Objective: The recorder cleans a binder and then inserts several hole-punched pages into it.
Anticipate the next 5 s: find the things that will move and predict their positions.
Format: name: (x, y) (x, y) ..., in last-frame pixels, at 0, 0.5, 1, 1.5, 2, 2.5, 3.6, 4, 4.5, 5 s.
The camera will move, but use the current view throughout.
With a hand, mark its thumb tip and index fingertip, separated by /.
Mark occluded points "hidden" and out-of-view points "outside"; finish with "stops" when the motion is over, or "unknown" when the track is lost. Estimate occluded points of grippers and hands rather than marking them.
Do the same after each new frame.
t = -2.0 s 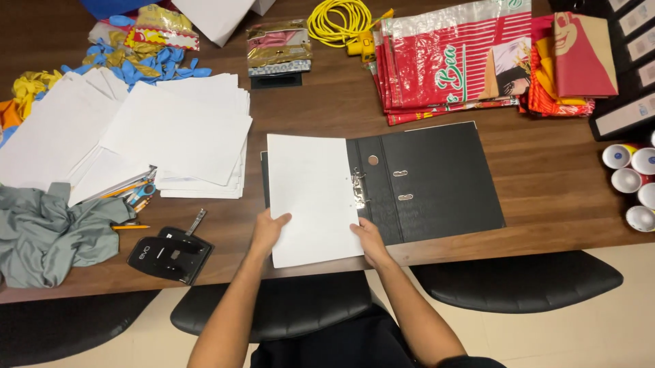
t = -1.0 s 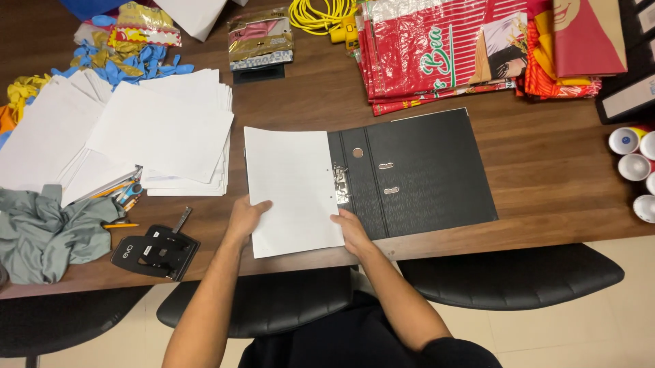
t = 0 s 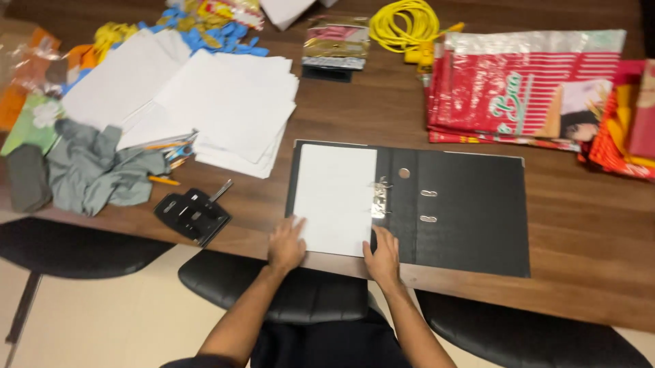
second bunch of white punched pages: hidden hidden (247, 149) (250, 167) (252, 166) (265, 191) (295, 231) (290, 227) (291, 218) (298, 211)
left hand: (301, 241)/(298, 217) (281, 224)/(271, 203) (262, 174)/(266, 164) (222, 222)/(226, 217) (217, 200)/(219, 183) (221, 173)/(234, 161) (228, 221)/(237, 214) (252, 210)/(247, 198) (253, 222)/(251, 210) (267, 224)/(269, 219)
right hand: (365, 243)/(374, 226) (352, 244)/(357, 231) (317, 248)/(321, 237) (310, 170)/(289, 178) (271, 179)/(270, 181) (278, 216)/(287, 201) (346, 230)/(339, 218) (335, 227)/(322, 223) (331, 235)/(327, 231) (334, 226)/(330, 222)

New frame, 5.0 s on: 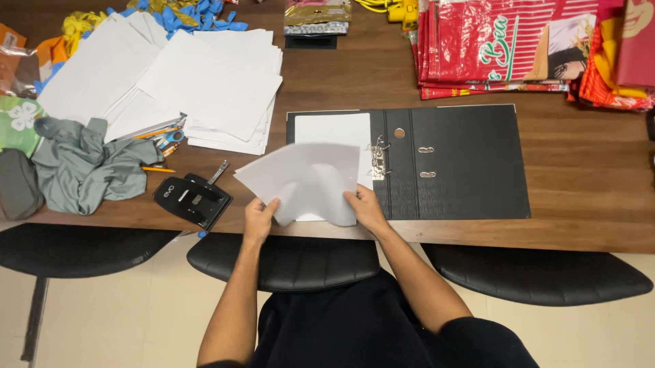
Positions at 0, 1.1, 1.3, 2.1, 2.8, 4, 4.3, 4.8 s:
second bunch of white punched pages: (307, 183) (327, 155) (327, 157) (327, 158) (329, 165) stops
third bunch of white punched pages: hidden hidden hidden hidden hidden (227, 115) (228, 118) (256, 178)
left hand: (278, 200)/(279, 195) (300, 153)/(303, 149) (302, 152)/(304, 149) (305, 151)/(308, 151) (297, 206)/(293, 190) (246, 144)/(243, 126) (238, 161)/(245, 153) (235, 232)/(247, 228)
right hand: (345, 192)/(341, 189) (361, 193)/(353, 188) (361, 193)/(354, 187) (363, 181)/(354, 183) (372, 199)/(378, 186) (274, 205)/(276, 200) (282, 181)/(278, 182) (292, 186)/(293, 188)

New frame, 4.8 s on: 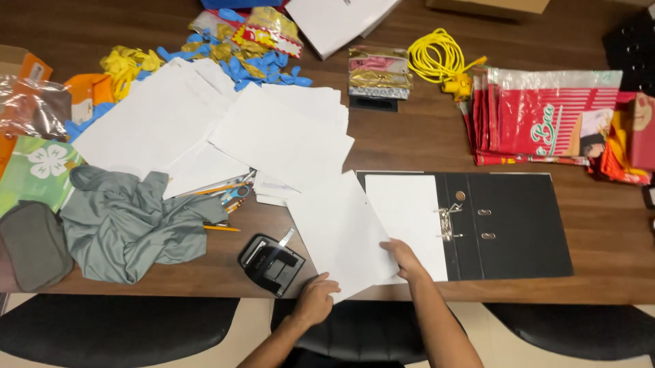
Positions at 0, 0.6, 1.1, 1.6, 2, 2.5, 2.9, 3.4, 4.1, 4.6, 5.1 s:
third bunch of white punched pages: (341, 235) (349, 246) (374, 253) (399, 257) (398, 260) (416, 245) (424, 277) (418, 256) (418, 230) (418, 229) (410, 232)
left hand: (326, 295)/(338, 290) (366, 247)/(348, 224) (334, 247)/(332, 245) (420, 266)/(412, 249) (398, 275)/(392, 253) (391, 266)/(384, 256) (389, 281)/(387, 272) (385, 274)/(381, 265) (399, 236)/(396, 232) (405, 235)/(402, 231) (381, 256)/(369, 244)
right hand: (382, 244)/(376, 245) (369, 264)/(368, 256) (409, 258)/(402, 253) (433, 254)/(414, 256) (421, 264)/(414, 256) (456, 251)/(449, 248) (456, 261)/(450, 255) (452, 251)/(443, 245) (444, 257)/(436, 254) (440, 256)/(432, 252) (442, 260)/(440, 249)

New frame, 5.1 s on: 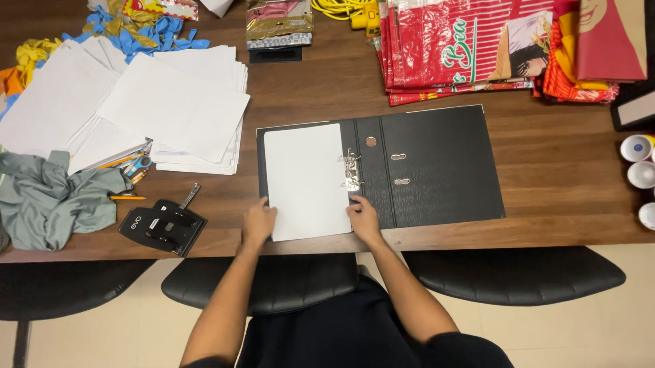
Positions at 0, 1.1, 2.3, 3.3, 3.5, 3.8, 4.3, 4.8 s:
third bunch of white punched pages: (307, 182) (299, 167) stops
fourth bunch of white punched pages: hidden hidden (226, 198) (232, 184) (244, 181) (247, 185) (282, 216) (289, 209)
left hand: (276, 207)/(267, 197) (245, 201)/(231, 183) (212, 253)/(219, 250) (184, 186)/(195, 174) (192, 193)/(199, 182) (195, 197)/(200, 181) (239, 205)/(246, 198) (254, 213)/(227, 190)
right hand: (348, 209)/(351, 199) (289, 238)/(304, 218) (262, 196)/(269, 200) (284, 209)/(288, 204) (283, 214)/(288, 203) (298, 216)/(300, 204) (324, 224)/(317, 214) (325, 219)/(322, 209)

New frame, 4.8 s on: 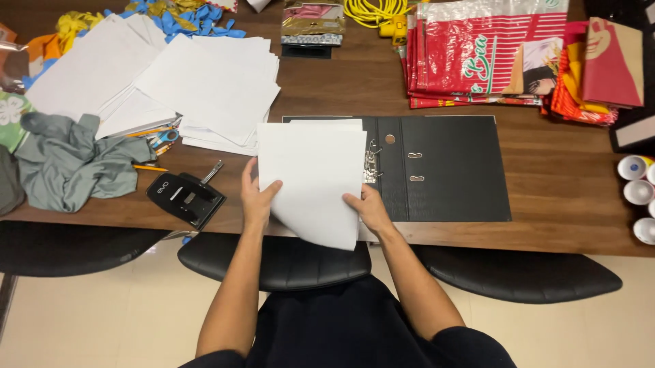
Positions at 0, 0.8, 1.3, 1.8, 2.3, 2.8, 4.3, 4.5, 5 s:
fourth bunch of white punched pages: (312, 183) (316, 185) (314, 175) (316, 172) (324, 164) stops
left hand: (281, 182)/(257, 160) (282, 193)/(280, 184) (288, 191)/(289, 188) (291, 195)/(291, 193) (300, 173)/(301, 171) (303, 173)/(303, 171) (290, 206)/(282, 187) (297, 216)/(288, 195) (294, 210)/(291, 200)
right hand: (345, 195)/(341, 188) (351, 186)/(348, 182) (350, 183)/(345, 183) (352, 177)/(345, 176) (357, 199)/(352, 198) (359, 199)/(353, 198) (361, 204)/(365, 195) (356, 208)/(360, 198) (359, 209)/(361, 200)

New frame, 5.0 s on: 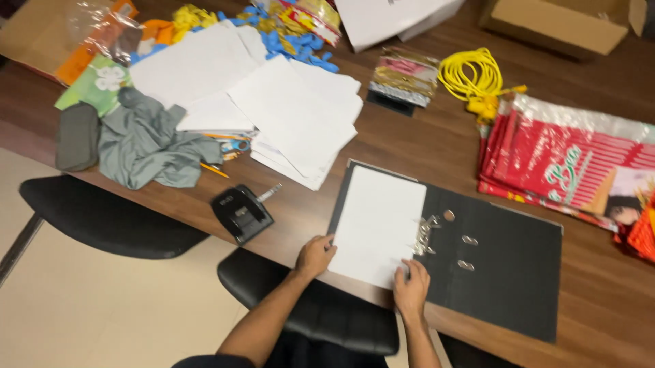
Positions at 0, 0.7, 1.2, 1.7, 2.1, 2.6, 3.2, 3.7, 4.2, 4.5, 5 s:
fifth bunch of white punched pages: hidden (302, 146) (299, 213) (335, 209) (336, 238) (348, 252) (364, 259) (366, 255) (365, 255) (357, 263) (364, 254)
left hand: (335, 248)/(334, 236) (299, 185)/(307, 180) (268, 250)/(276, 247) (283, 190)/(283, 174) (313, 191)/(318, 155) (331, 193)/(331, 188) (339, 224)/(341, 218) (330, 234)/(334, 239) (330, 242)/(334, 239) (346, 234)/(345, 225) (352, 219)/(342, 192)
right hand: (399, 269)/(404, 260) (334, 239)/(334, 239) (331, 218)/(332, 221) (349, 237)/(348, 235) (337, 255)/(340, 251) (377, 260)/(370, 258) (396, 266)/(384, 260) (387, 267)/(381, 252) (396, 260)/(392, 248) (387, 270)/(380, 261) (380, 266)/(376, 257)

